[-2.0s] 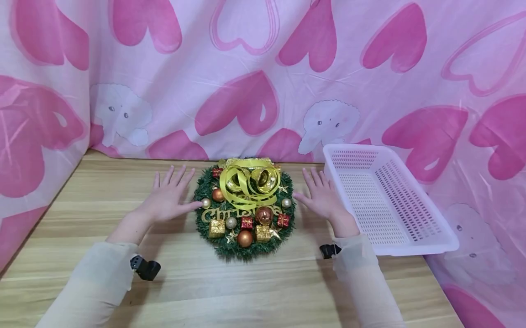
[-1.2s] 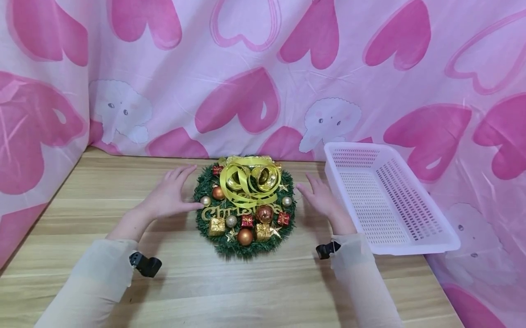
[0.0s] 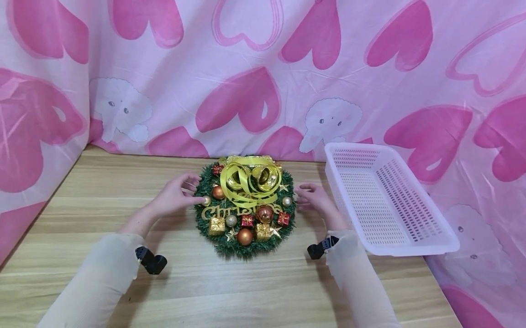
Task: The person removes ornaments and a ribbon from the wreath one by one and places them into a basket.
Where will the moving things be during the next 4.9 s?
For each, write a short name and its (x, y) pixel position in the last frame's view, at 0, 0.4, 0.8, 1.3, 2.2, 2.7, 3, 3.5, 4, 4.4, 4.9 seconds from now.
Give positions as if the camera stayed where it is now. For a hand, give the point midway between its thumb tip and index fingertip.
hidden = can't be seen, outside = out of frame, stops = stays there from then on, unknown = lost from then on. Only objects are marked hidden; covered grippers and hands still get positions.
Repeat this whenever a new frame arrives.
small gold ball ornament: (287, 201) (287, 201) (287, 201) (287, 201) (287, 201) (287, 201) (285, 202) (284, 200) (285, 197) (287, 192) (291, 183)
right hand: (298, 188) (295, 192) (293, 194) (292, 193) (293, 190) (290, 189) (287, 199) (284, 203) (285, 199) (286, 194) (290, 184)

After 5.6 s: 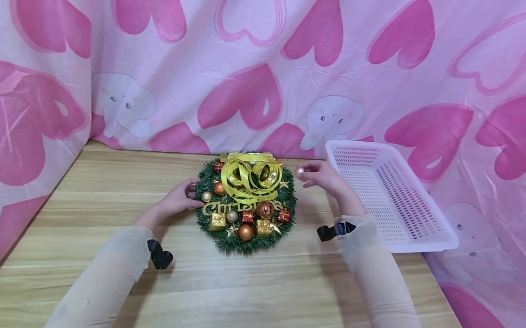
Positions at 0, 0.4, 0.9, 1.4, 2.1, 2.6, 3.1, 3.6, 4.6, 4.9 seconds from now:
small gold ball ornament: (300, 170) (310, 167) (333, 160) (352, 163) (364, 172) (363, 176) hidden hidden hidden hidden
right hand: (298, 173) (309, 168) (333, 160) (351, 162) (363, 173) (363, 177) (364, 173) (347, 163) (304, 176) (291, 183)

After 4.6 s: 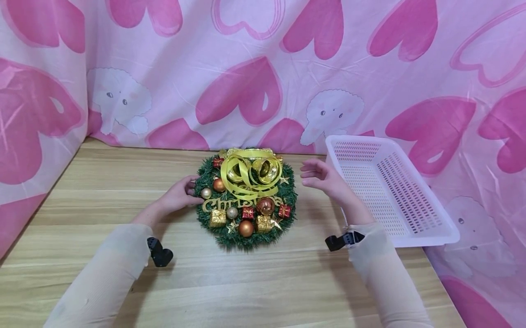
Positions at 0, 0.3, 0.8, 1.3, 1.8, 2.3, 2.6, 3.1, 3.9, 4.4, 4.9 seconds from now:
shiny copper ball ornament: (265, 206) (265, 206) (265, 206) (265, 206) (263, 206) (263, 205) (265, 203) (269, 199) (274, 193) (281, 186) (293, 173)
right hand: (304, 172) (292, 179) (275, 193) (266, 200) (263, 208) (263, 207) (264, 204) (269, 199) (274, 195) (279, 186) (292, 173)

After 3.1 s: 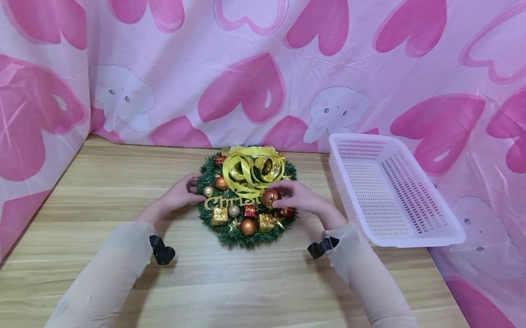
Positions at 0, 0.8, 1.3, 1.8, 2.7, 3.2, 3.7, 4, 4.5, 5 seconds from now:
shiny copper ball ornament: (271, 198) (276, 192) (283, 185) (295, 173) (329, 152) (344, 152) (359, 156) (368, 160) (377, 166) (374, 175)
right hand: (271, 198) (276, 193) (282, 184) (295, 171) (328, 150) (346, 150) (361, 155) (369, 158) (380, 163) (379, 174)

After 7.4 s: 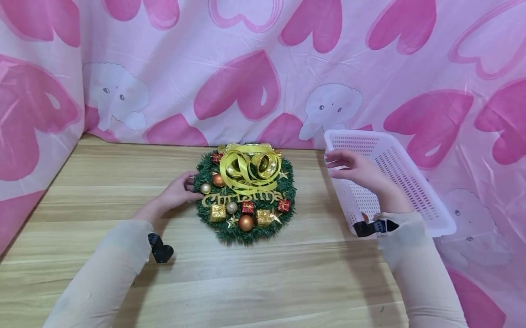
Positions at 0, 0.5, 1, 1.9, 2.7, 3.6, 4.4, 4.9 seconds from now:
matte orange ball ornament: (246, 222) (246, 222) (246, 222) (247, 223) (248, 219) (254, 207) (267, 192) (282, 181)
right hand: (329, 165) (297, 177) (261, 205) (246, 224) (247, 221) (253, 210) (266, 194) (282, 182)

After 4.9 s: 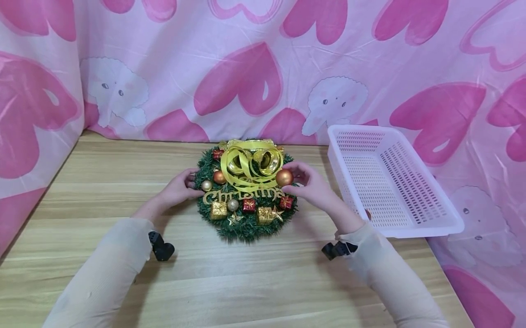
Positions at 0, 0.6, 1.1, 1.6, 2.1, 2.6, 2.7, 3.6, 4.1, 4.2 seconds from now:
matte orange ball ornament: (284, 179) (317, 164) (347, 155) (370, 157) (383, 165) (381, 175) (380, 178) (378, 184) (370, 219) (370, 219)
right hand: (283, 180) (316, 164) (346, 156) (370, 156) (382, 165) (381, 177) (382, 179) (380, 184) (373, 177) (370, 174)

